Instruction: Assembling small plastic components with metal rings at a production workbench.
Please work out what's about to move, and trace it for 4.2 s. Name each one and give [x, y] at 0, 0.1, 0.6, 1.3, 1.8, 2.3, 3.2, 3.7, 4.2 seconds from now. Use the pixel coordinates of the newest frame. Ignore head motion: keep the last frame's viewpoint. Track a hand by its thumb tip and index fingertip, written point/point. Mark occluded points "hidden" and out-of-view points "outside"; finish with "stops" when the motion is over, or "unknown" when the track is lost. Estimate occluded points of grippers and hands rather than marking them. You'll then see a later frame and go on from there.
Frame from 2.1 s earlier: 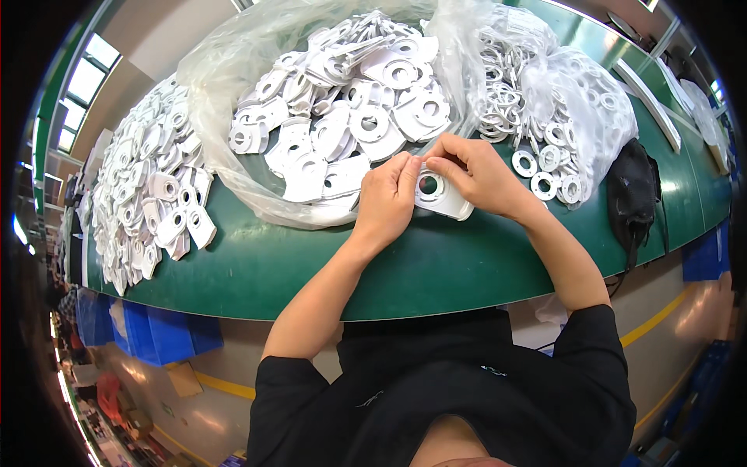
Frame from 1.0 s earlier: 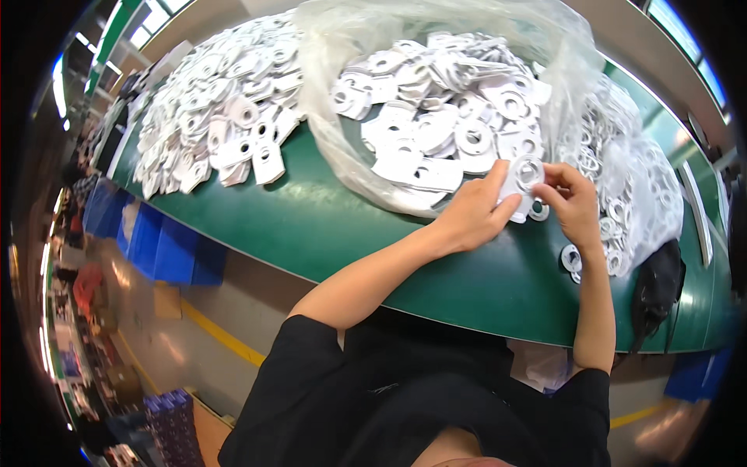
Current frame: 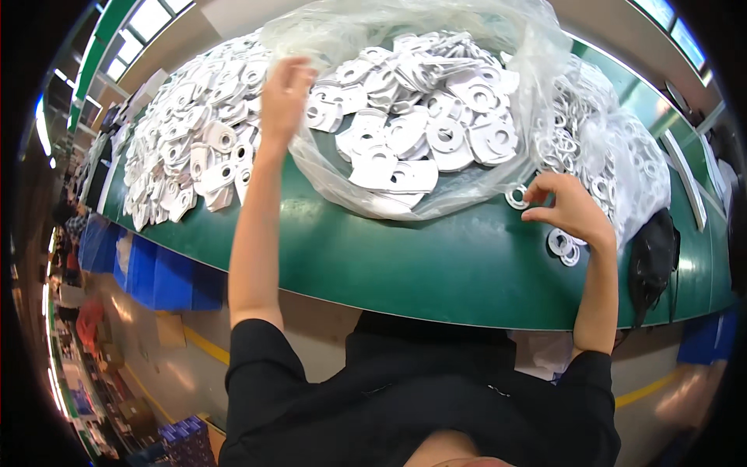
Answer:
white plastic plate with hole: [406, 131] [406, 131] [416, 126] [499, 183] [514, 178] [519, 119] [490, 189] [492, 181] [488, 180]
flat white ring washer: [517, 196] [517, 196] [526, 175] [510, 167] [519, 163] [521, 110] [493, 174] [495, 167] [492, 167]
left hand: [307, 76]/[300, 70] [378, 107]/[367, 96] [420, 137]/[415, 124] [495, 205]/[502, 162] [518, 161]/[522, 162] [524, 109]/[523, 109] [492, 170]/[499, 172] [488, 193]/[497, 163] [490, 181]/[497, 162]
right hand: [526, 212]/[530, 197] [528, 213]/[532, 190] [530, 193]/[531, 167] [509, 193]/[505, 156] [555, 159]/[562, 150] [591, 145]/[588, 132] [565, 140]/[556, 128] [517, 157]/[510, 161] [507, 168]/[507, 166]

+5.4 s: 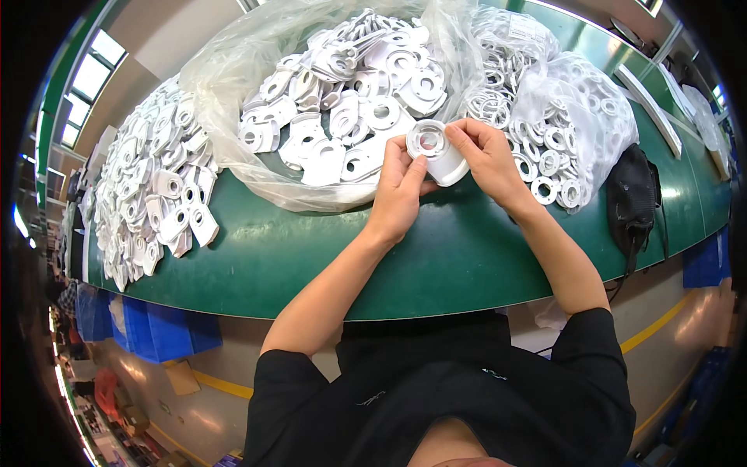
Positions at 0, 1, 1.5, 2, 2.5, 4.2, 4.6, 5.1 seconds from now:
white plastic plate with hole: [437, 152] [436, 156] [442, 159] [440, 159] [190, 110] hidden hidden hidden
white plastic plate with hole: [323, 162] [323, 162] [323, 162] [323, 162] [323, 162] [442, 180] [443, 183] [426, 168]
flat white ring washer: hidden hidden hidden hidden hidden [442, 165] [442, 169] [426, 154]
thin white C-shaped ring: hidden hidden hidden hidden hidden [500, 193] [500, 193] [479, 169]
left hand: [417, 149]/[424, 140] [436, 162]/[433, 147] [436, 169]/[436, 156] [433, 169]/[424, 162] [189, 110]/[197, 118] [416, 146]/[456, 157] [445, 166]/[453, 161] [421, 155]/[435, 149]
right hand: [448, 130]/[440, 137] [443, 134]/[441, 141] [447, 146]/[447, 146] [443, 155]/[442, 150] [444, 147]/[434, 144] [500, 139]/[515, 144] [467, 154]/[474, 158] [484, 155]/[484, 150]

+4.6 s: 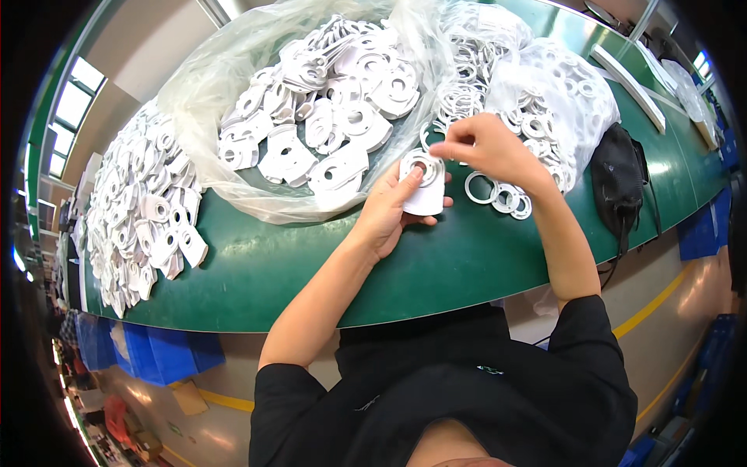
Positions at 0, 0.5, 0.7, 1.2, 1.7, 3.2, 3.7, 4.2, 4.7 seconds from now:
white plastic plate with hole: [423, 183] [404, 170] [413, 170] [413, 172] [417, 176] [432, 189] [429, 161] [421, 162] hidden
flat white ring washer: [420, 169] [403, 156] [412, 156] [414, 158] [419, 162] [425, 183] [427, 150] [424, 146] hidden
thin white C-shaped ring: [480, 187] [458, 166] [447, 119] [413, 153] [418, 160] [425, 182] [425, 148] [418, 146] hidden
left hand: [423, 166]/[432, 160] [398, 157]/[412, 150] [407, 177]/[416, 151] [401, 176]/[420, 150] [420, 174]/[422, 155] [411, 166]/[411, 181] [433, 180]/[416, 167] [422, 168]/[408, 155] [137, 118]/[142, 124]
right hand: [444, 152]/[452, 155] [462, 151]/[462, 146] [458, 123]/[454, 112] [450, 156]/[436, 153] [441, 142]/[428, 133] [429, 162]/[430, 163] [432, 137]/[437, 146] [441, 150]/[433, 135] [438, 149]/[428, 133]

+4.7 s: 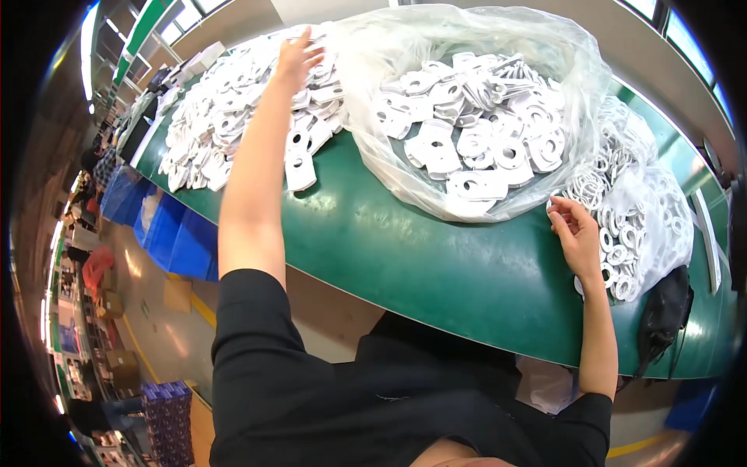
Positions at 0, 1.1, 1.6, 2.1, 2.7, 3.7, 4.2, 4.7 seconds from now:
white plastic plate with hole: [439, 152] [449, 146] [550, 280] [555, 335] [532, 228] [528, 223] stops
flat white ring washer: hidden [579, 274] [564, 224] [581, 197] [560, 213] [551, 211] stops
thin white C-shaped ring: [591, 253] [591, 253] [591, 253] [591, 253] [591, 253] [591, 253] [591, 253] [599, 207]
left hand: [306, 33]/[304, 41] [457, 158]/[441, 122] [514, 193]/[542, 203] [539, 375]/[566, 365] [519, 193]/[551, 208] [526, 199]/[543, 209] [526, 198]/[539, 203] [531, 229]/[541, 207]
right hand: [554, 215]/[552, 197] [577, 277]/[578, 266] [556, 221]/[563, 214] [569, 195]/[579, 196] [562, 220]/[573, 217] [571, 215]/[574, 211] [584, 238]/[588, 235] [598, 207]/[598, 201]

